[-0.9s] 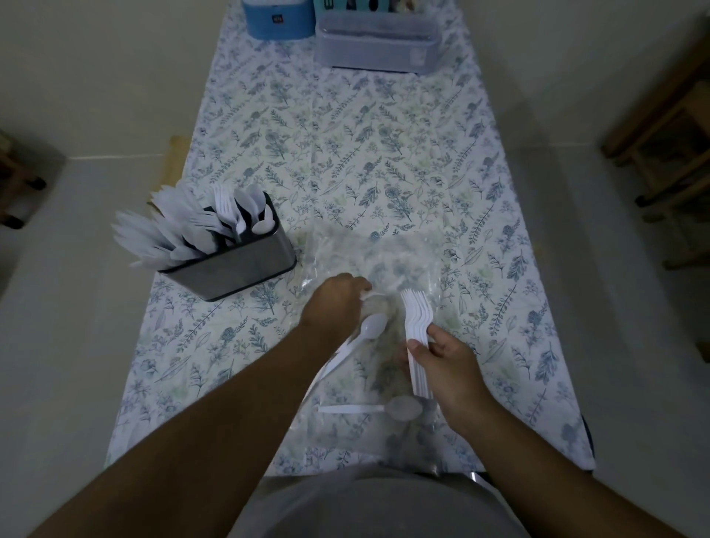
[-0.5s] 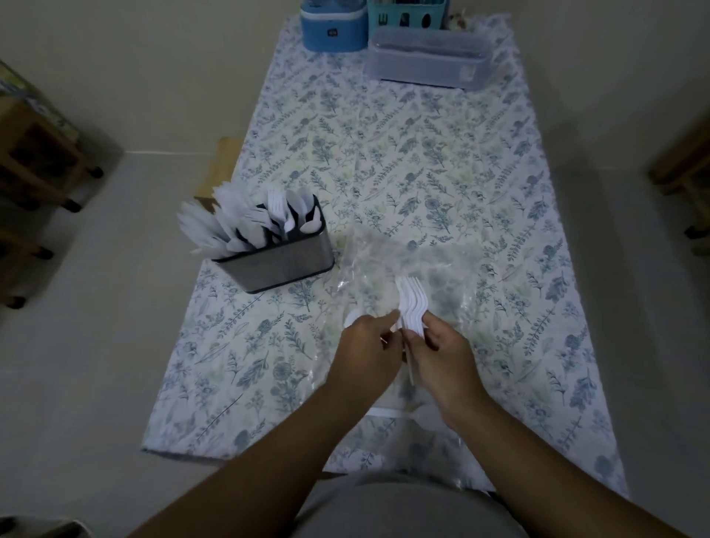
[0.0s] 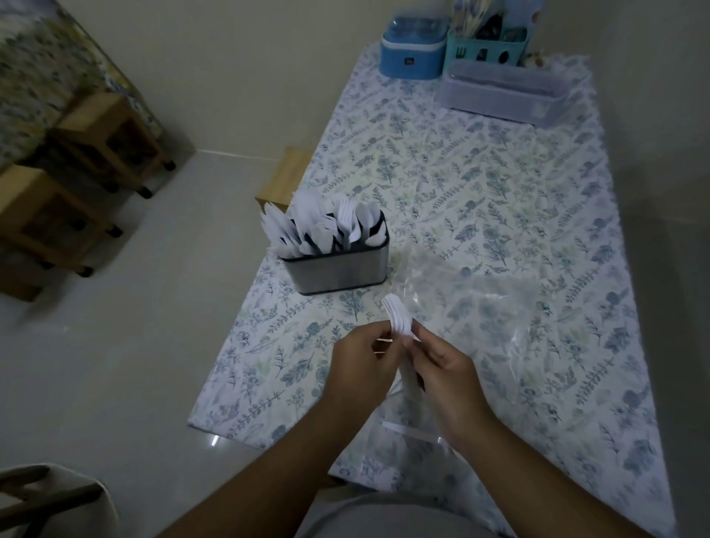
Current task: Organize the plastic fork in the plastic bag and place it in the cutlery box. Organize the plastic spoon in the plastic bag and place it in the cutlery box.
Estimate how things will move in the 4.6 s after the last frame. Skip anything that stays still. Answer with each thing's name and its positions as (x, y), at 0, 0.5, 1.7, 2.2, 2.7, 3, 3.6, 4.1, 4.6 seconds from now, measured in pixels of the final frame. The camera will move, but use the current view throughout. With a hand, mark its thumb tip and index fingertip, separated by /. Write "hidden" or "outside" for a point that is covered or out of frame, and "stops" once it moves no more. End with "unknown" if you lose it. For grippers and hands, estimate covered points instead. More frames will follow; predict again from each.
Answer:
bunch of white plastic forks: (403, 338) (351, 216) hidden hidden hidden hidden hidden hidden hidden
white plastic spoon: hidden (379, 355) (379, 355) (386, 344) (452, 392) (460, 393) (487, 403) (499, 411) (471, 385)
white plastic spoon: hidden (397, 377) (397, 377) (397, 377) (400, 370) (444, 380) (483, 402) (495, 410) (467, 384)
white plastic spoon: (426, 371) (426, 371) (426, 371) (426, 371) (426, 371) (433, 366) (445, 359) (494, 410) (466, 384)
white plastic spoon: (423, 436) (423, 436) (423, 436) (423, 436) (423, 436) (423, 436) (423, 436) (452, 442) (468, 385)
left hand: (402, 335)/(408, 326) (346, 215)/(348, 213) (374, 323)/(374, 326) (373, 355)/(375, 362) (387, 382)/(386, 379) (438, 388)/(436, 390) (446, 387)/(454, 362) (444, 442)/(454, 423) (467, 378)/(486, 373)
right hand: (406, 342)/(403, 317) (354, 222)/(359, 205) (405, 292)/(398, 285) (436, 374)/(430, 364) (444, 384)/(447, 364) (446, 380)/(444, 366) (483, 394)/(486, 361) (499, 407)/(504, 373) (471, 378)/(471, 352)

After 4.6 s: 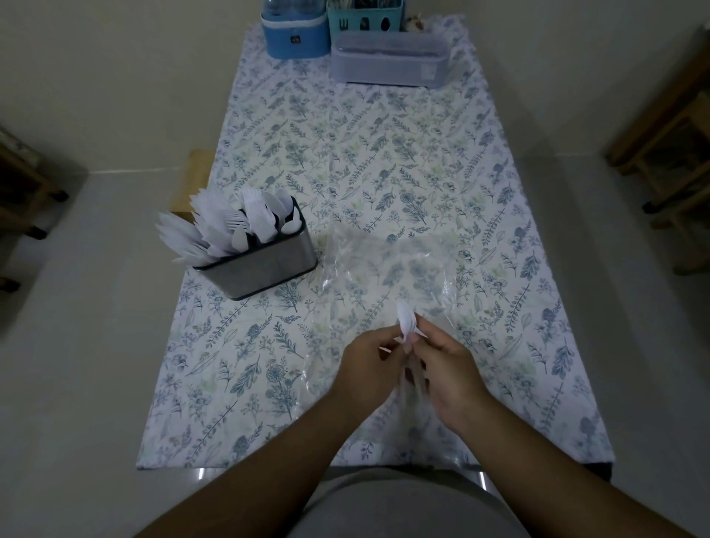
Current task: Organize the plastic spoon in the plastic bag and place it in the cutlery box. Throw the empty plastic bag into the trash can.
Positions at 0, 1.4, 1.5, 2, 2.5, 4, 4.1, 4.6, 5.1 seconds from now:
clear plastic bag: (386, 338) (386, 338) (388, 338) (395, 358) (394, 359) (377, 411) (372, 411) (491, 366) (706, 463)
left hand: (406, 339)/(421, 329) (351, 320)/(347, 284) (364, 376)/(353, 328) (372, 331)/(357, 261) (333, 317)/(321, 308) (312, 355)/(309, 352) (310, 350)/(304, 333) (529, 384)/(528, 348) outside
right hand: (410, 337)/(406, 313) (378, 298)/(372, 281) (403, 355)/(399, 326) (402, 322)/(408, 273) (450, 319)/(462, 304) (441, 397)/(433, 373) (437, 404)/(429, 375) (555, 404)/(546, 384) outside

